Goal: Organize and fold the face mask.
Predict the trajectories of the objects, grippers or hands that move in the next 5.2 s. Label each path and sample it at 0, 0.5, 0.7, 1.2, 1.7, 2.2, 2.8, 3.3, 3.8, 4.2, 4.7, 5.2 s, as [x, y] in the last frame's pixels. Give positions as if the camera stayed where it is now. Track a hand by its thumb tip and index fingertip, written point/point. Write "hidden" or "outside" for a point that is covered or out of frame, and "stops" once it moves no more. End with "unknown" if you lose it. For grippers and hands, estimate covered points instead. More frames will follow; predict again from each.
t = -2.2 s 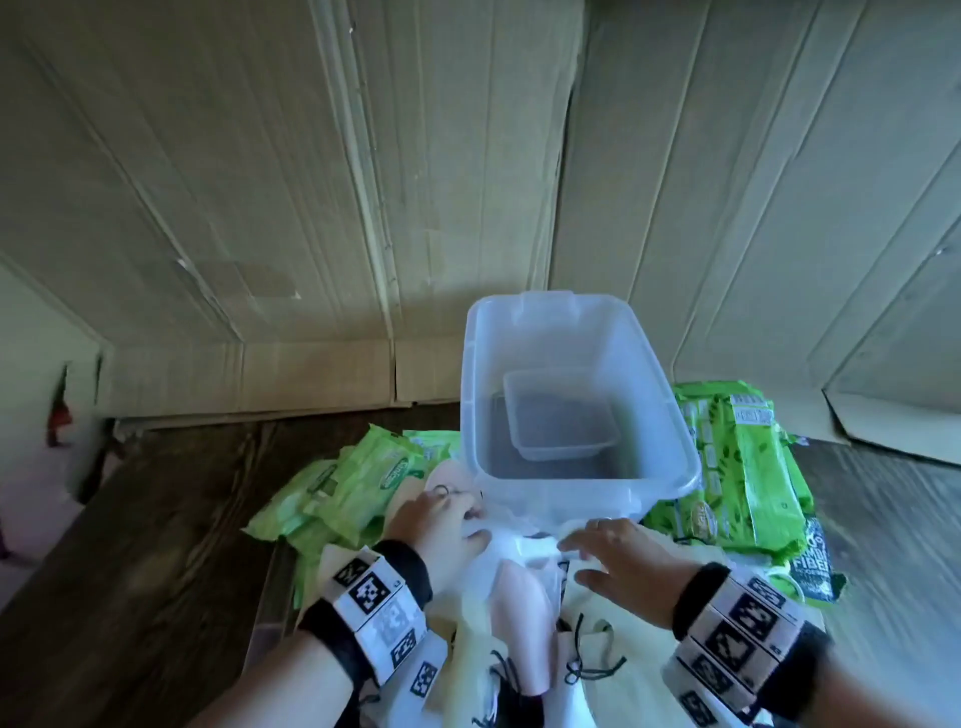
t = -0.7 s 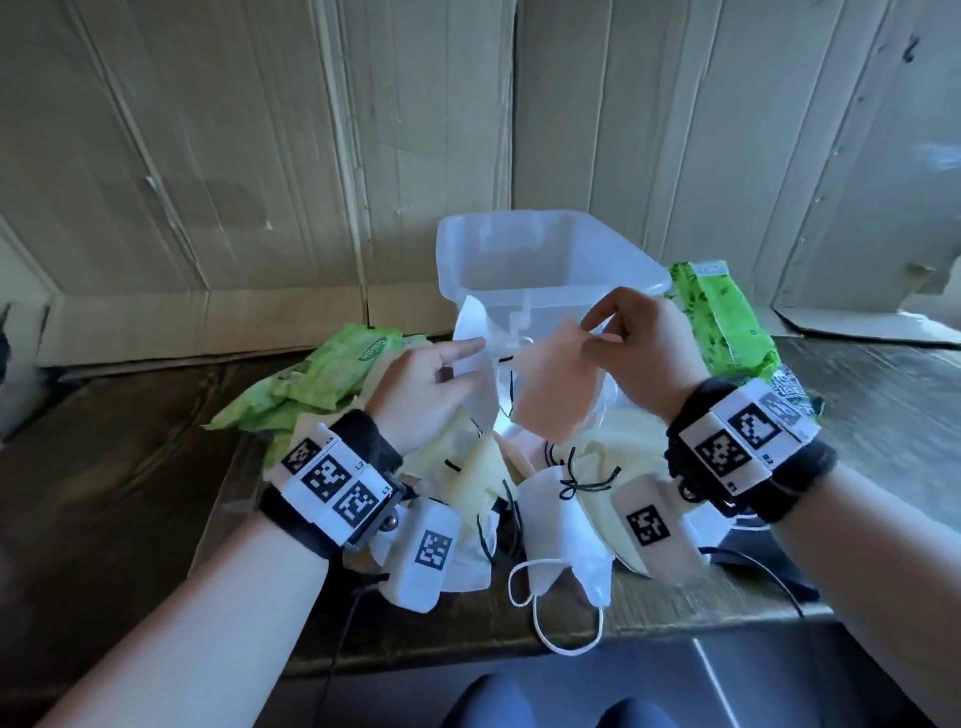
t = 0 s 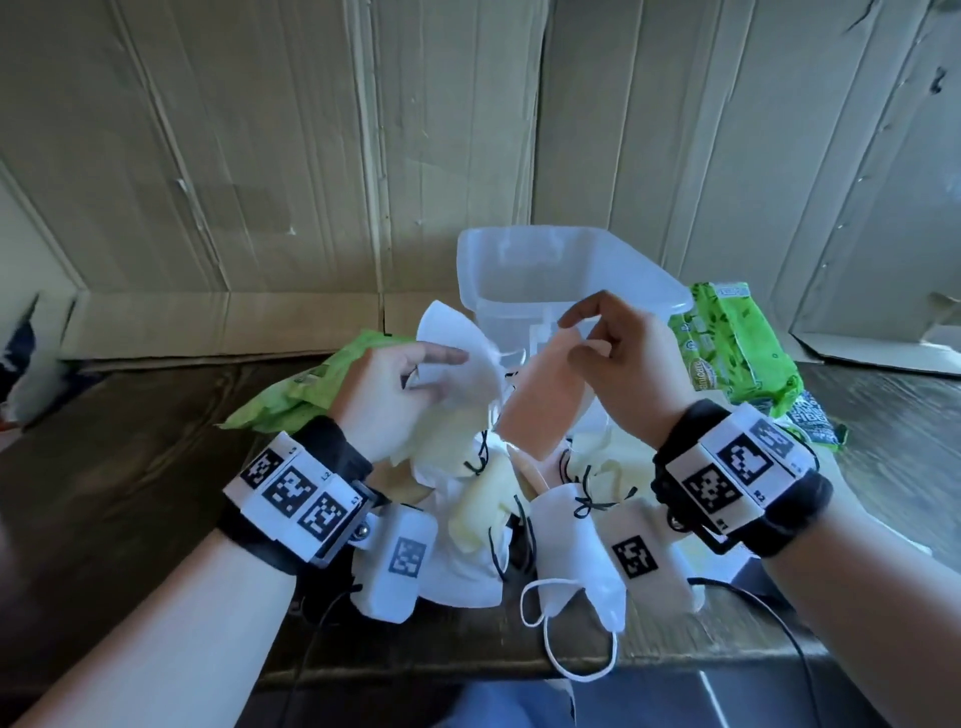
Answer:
bunch of white and pale masks: [458, 368] [483, 384] [482, 379] [461, 411] [503, 406] [499, 405] [520, 423] [534, 418] [525, 422] [530, 437] [510, 403] [518, 410]
peach pink mask: [544, 393] [507, 379] [500, 376] [475, 385] [487, 363] [490, 390] [505, 353] [498, 355] hidden hidden hidden hidden
left hand: [441, 389]/[473, 358] [518, 387]/[521, 363] [519, 394]/[516, 372] [465, 383]/[482, 355] [526, 389]/[513, 375] [494, 375]/[506, 389] [528, 407]/[522, 403] [523, 407]/[521, 395] [530, 430]/[520, 381] [520, 428]/[533, 404] [501, 389]/[482, 345] [514, 402]/[525, 375]
right hand: [580, 351]/[561, 329] [507, 369]/[497, 350] [521, 378]/[502, 351] [618, 316]/[590, 284] [524, 360]/[525, 321] [530, 360]/[535, 361] [538, 394]/[540, 328] [542, 396]/[540, 319] [529, 403]/[553, 380] [539, 362]/[534, 353] [593, 309]/[614, 306] [528, 383]/[521, 360]

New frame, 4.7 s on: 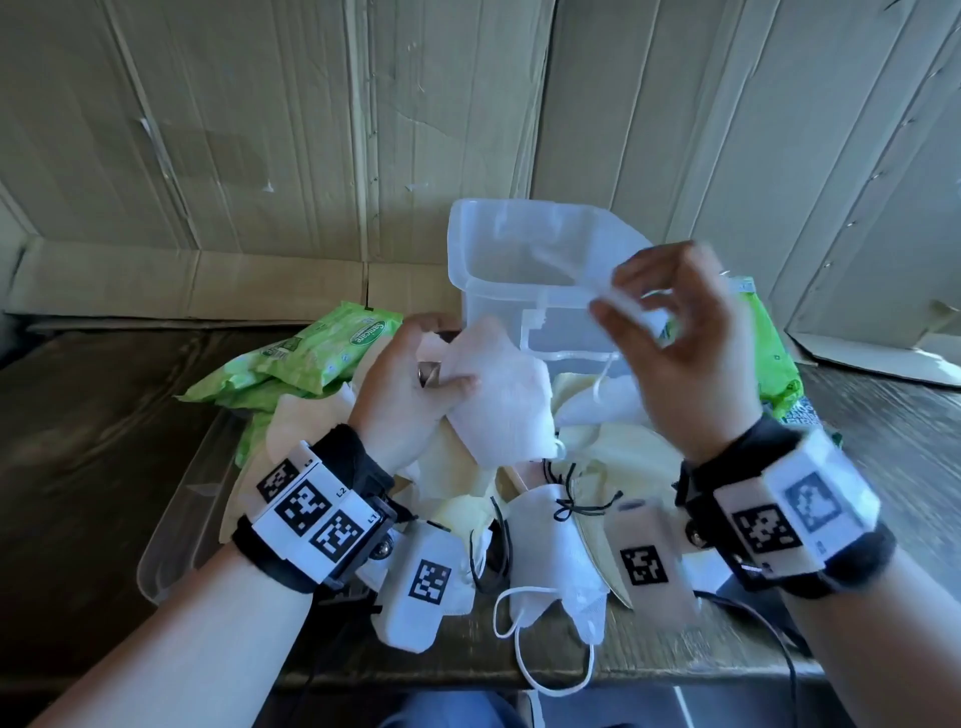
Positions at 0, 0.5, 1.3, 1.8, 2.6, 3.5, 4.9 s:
bunch of white and pale masks: [495, 393] [507, 399] [522, 409] [521, 409] [524, 403] [552, 366] [478, 431]
left hand: [487, 378]/[469, 329] [500, 393]/[515, 365] [515, 409]/[527, 382] [529, 401]/[511, 314] [485, 339]/[536, 354] [514, 374]/[467, 304] [466, 408]/[487, 383]
right hand: [598, 297]/[622, 296] [517, 374]/[512, 348] [524, 373]/[543, 313] [519, 373]/[546, 363] [527, 375]/[546, 293] [571, 346]/[565, 330] [646, 413]/[641, 405]

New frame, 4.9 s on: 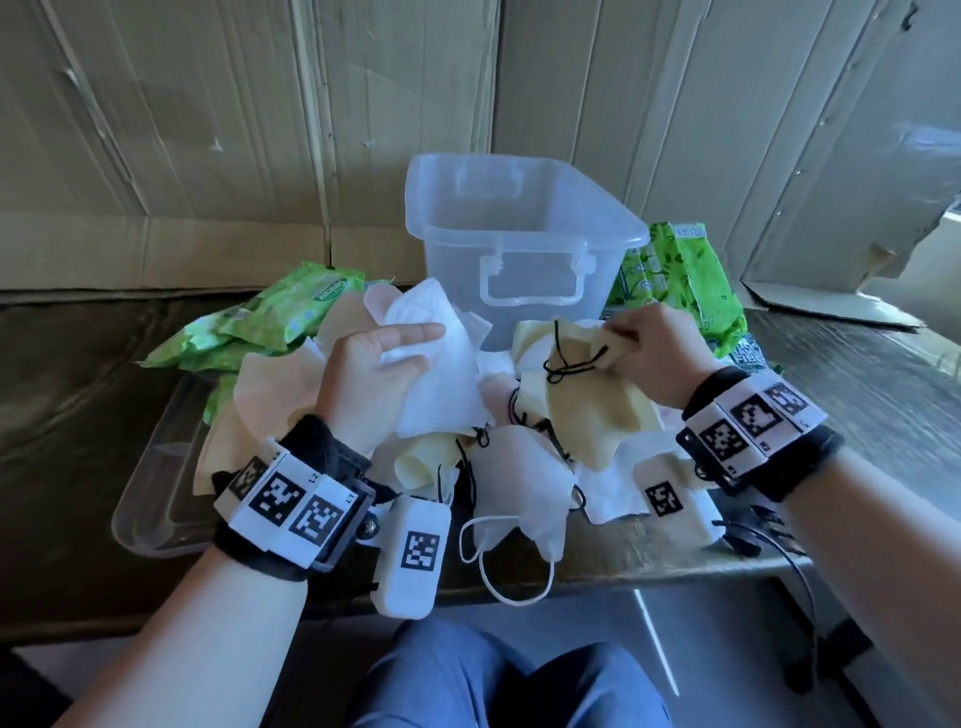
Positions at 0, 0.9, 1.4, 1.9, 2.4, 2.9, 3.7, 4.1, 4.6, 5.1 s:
bunch of white and pale masks: [432, 360] [434, 314] stops
beige masks with black loops: [583, 393] [524, 370] [518, 382] [552, 314] [521, 354] [531, 371] [543, 373] [569, 440] [561, 427] [562, 345]
left hand: [428, 352]/[446, 325] [512, 356]/[499, 303] [515, 356]/[518, 322] [440, 326]/[478, 306] [481, 370]/[493, 345] [487, 366]/[495, 343] [501, 371]/[510, 346] [550, 396]/[535, 356] [530, 401]/[534, 320] [512, 329]/[518, 324]
right hand: [601, 350]/[596, 344] [595, 304]/[589, 299] [511, 378]/[525, 303] [598, 268]/[629, 280] [580, 358]/[532, 341] [556, 331]/[566, 297] [537, 337]/[559, 337] [532, 390]/[503, 334] [512, 394]/[507, 349] [572, 304]/[591, 295]

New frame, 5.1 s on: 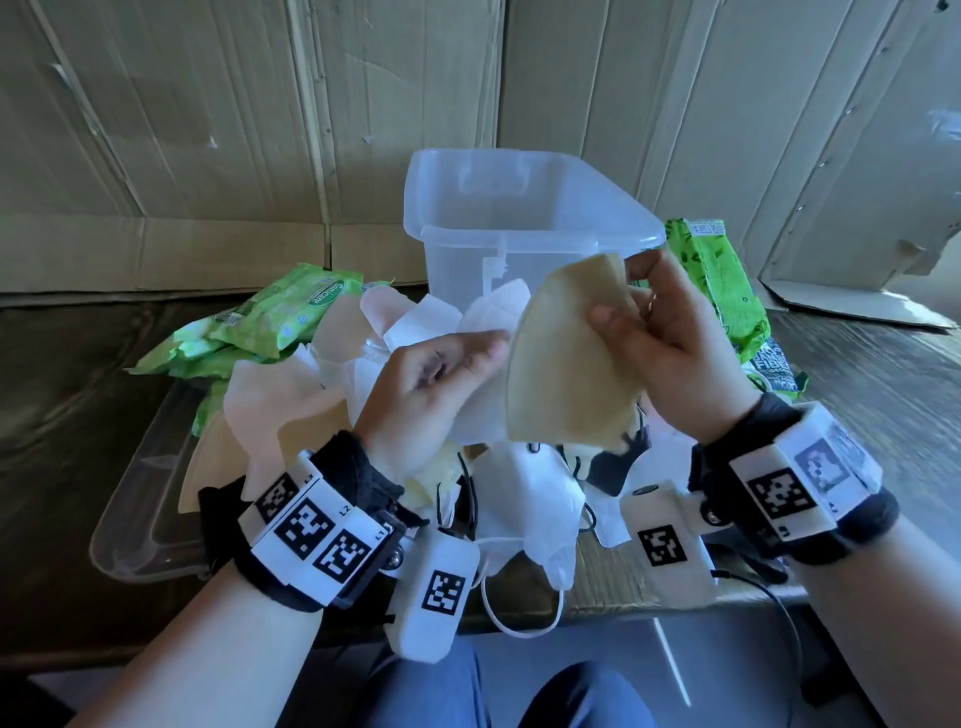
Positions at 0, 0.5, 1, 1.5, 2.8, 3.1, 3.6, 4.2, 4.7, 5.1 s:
beige masks with black loops: [571, 357] [536, 377] [536, 323] [549, 394] [459, 294] [465, 277] [490, 412] [492, 426] [499, 301] [477, 298]
black mask: [616, 465] [616, 465] [616, 465] hidden [468, 342] [479, 333] [466, 343] [461, 392] [469, 308] [456, 411]
white mask: hidden hidden hidden hidden [540, 423] [535, 401] [606, 301] [480, 353] [483, 370] [469, 355]
cream mask with black loops: hidden hidden hidden hidden hidden hidden [566, 375] [506, 309] [530, 332] [558, 358]
left hand: [515, 340]/[522, 334] [521, 379]/[536, 332] [527, 311]/[451, 276] [525, 410]/[580, 379] [516, 366]/[510, 351] [513, 374]/[517, 361] [472, 359]/[465, 314] [433, 283]/[503, 325] [497, 369]/[521, 338] [468, 329]/[478, 352]
right hand: [582, 313]/[603, 303] [536, 319]/[558, 282] [545, 336]/[547, 288] [574, 365]/[573, 334] [542, 413]/[494, 362] [528, 440]/[527, 352] [593, 306]/[609, 303] [491, 368]/[480, 371] [548, 350]/[527, 263] [567, 339]/[566, 324]

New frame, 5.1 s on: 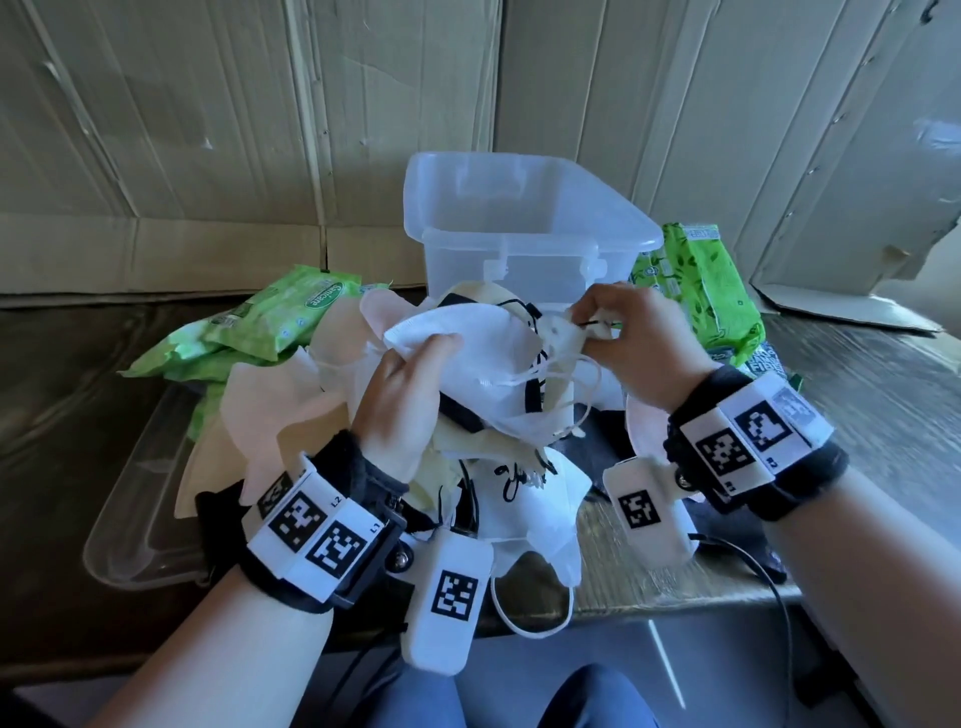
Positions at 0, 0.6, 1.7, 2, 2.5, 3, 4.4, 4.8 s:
beige masks with black loops: [480, 300] [468, 285] [471, 276] [425, 271] [465, 266] [469, 273] [509, 336] [491, 331]
black mask: [459, 413] [445, 389] [449, 301] [423, 303] [451, 302] [456, 309] [527, 369] [599, 304]
white mask: [473, 357] [442, 316] [487, 359] [495, 346] hidden hidden hidden hidden
cream mask with black loops: [559, 360] [500, 365] [580, 329] [655, 271] [505, 381] [519, 398] [555, 456] [538, 429]
left hand: [471, 331]/[482, 354] [417, 271]/[497, 306] [482, 351]/[491, 316] [450, 349]/[480, 336] [481, 348]/[507, 339] [505, 366]/[509, 335] [545, 414]/[557, 415] [515, 385]/[527, 387]
right hand: [568, 341]/[567, 326] [549, 360]/[534, 344] [596, 301]/[638, 297] [675, 234]/[703, 243] [509, 353]/[491, 305] [522, 364]/[533, 339] [523, 351]/[544, 352] [639, 239]/[647, 243]

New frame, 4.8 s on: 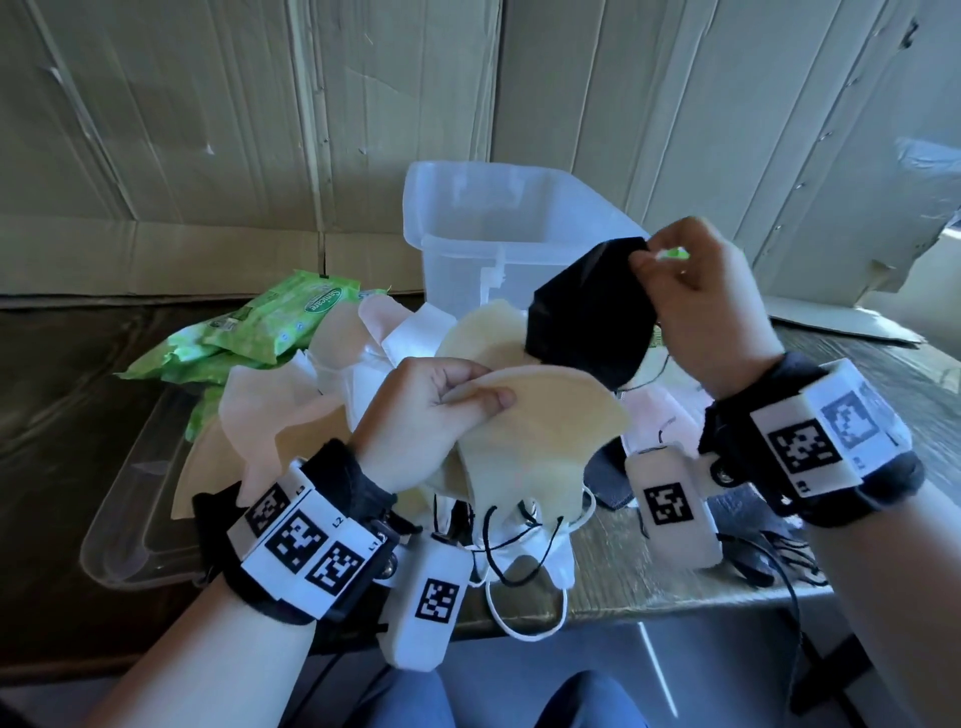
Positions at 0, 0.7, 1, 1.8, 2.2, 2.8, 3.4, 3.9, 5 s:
beige masks with black loops: [488, 336] [480, 321] [442, 295] [483, 298] [467, 313] [455, 319] [486, 319] [495, 337] [501, 394]
black mask: [593, 312] [544, 425] [551, 360] [522, 400] [534, 394] hidden hidden hidden hidden
white mask: hidden hidden [493, 314] [523, 323] [537, 327] [499, 376] [534, 395] [533, 402] [569, 348]
cream mask with black loops: [533, 432] [469, 425] [482, 397] [461, 362] [467, 444] [489, 468] [490, 485] [500, 506] hidden
left hand: [511, 389]/[522, 392] [505, 380]/[517, 359] [492, 344]/[488, 327] [506, 384]/[500, 313] [487, 365]/[499, 347] [485, 362]/[487, 394] [517, 388]/[522, 394] [533, 421]/[531, 366] [455, 310]/[514, 346]
right hand: [631, 250]/[639, 254] [509, 370]/[539, 341] [565, 343]/[568, 329] [540, 374]/[571, 347] [543, 381]/[554, 373] [513, 395]/[516, 342] [530, 376]/[538, 298] [511, 372]/[534, 349] [566, 368]/[574, 355]

